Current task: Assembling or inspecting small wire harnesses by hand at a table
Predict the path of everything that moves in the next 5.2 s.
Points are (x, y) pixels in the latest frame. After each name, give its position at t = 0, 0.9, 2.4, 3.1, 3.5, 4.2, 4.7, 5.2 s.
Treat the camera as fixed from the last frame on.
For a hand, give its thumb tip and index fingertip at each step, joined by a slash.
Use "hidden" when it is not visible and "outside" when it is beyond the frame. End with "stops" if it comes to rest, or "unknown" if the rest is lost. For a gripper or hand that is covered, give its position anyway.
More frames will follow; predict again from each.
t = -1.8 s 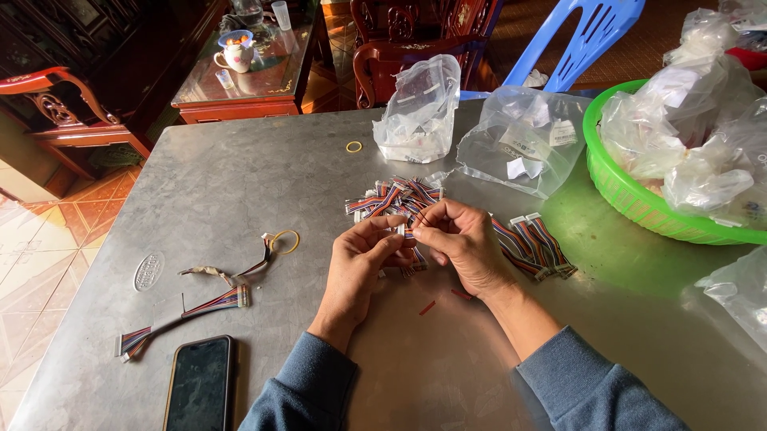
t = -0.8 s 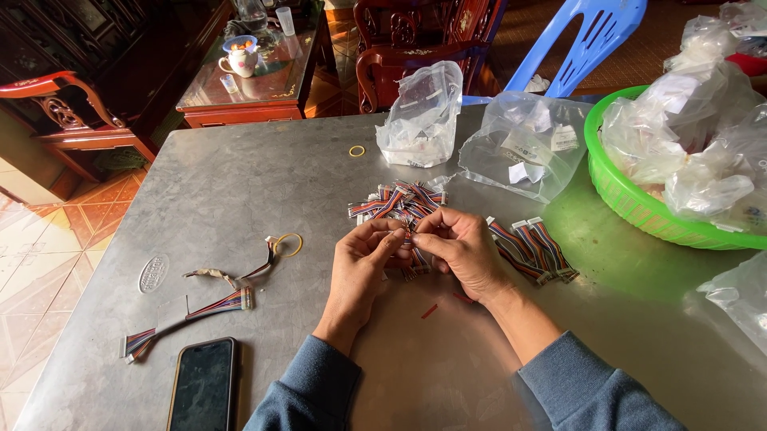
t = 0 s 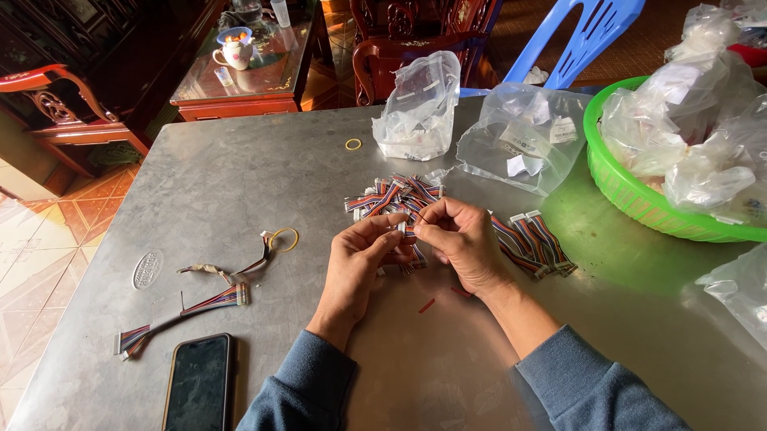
multicolored wire harness with white connectors: (412, 224) (409, 226) (408, 226) (492, 223) (499, 232) (513, 249) stops
multicolored wire harness with loose ends: hidden hidden hidden (430, 221) (431, 214) (407, 198) (408, 208) (418, 217)
left hand: (400, 233)/(405, 217) (400, 228)/(403, 220) (397, 232)/(405, 220) (364, 234)/(369, 213) (375, 236)/(381, 226) (404, 226)/(403, 216) (404, 241)/(411, 238) (412, 249)/(417, 253)
right hand: (415, 232)/(421, 231) (413, 234)/(418, 231) (410, 231)/(413, 235) (469, 218)/(475, 214) (437, 219)/(434, 202) (418, 221)/(416, 215) (395, 221)/(397, 232) (410, 214)/(414, 221)

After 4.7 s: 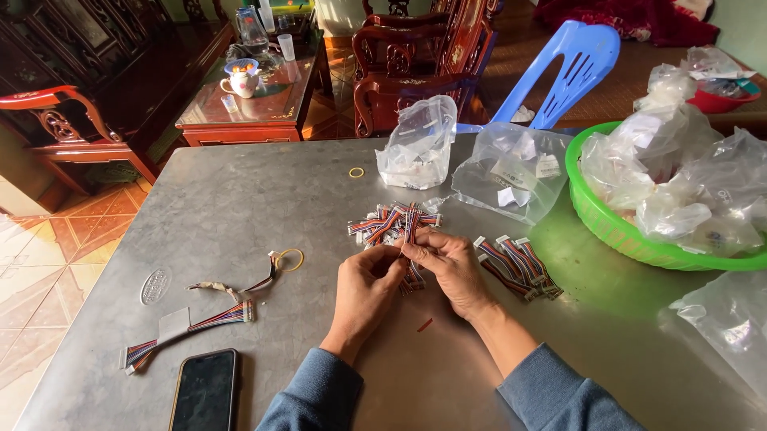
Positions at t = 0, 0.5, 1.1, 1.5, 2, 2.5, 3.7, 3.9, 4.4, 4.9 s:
multicolored wire harness with loose ends: (409, 232) (417, 240) (407, 234) (413, 233) (442, 230) (436, 235) (410, 240) stops
left hand: (404, 263)/(410, 260) (411, 271)/(416, 275) (412, 253)/(414, 252) (407, 252)/(411, 254) (370, 266)/(373, 263) (379, 283)/(370, 280) (389, 247)/(389, 230) stops
right hand: (397, 244)/(398, 254) (411, 237)/(414, 244) (404, 244)/(408, 245) (405, 238)/(407, 234) (437, 224)/(437, 226) (430, 230)/(428, 230) (404, 251)/(410, 247) stops

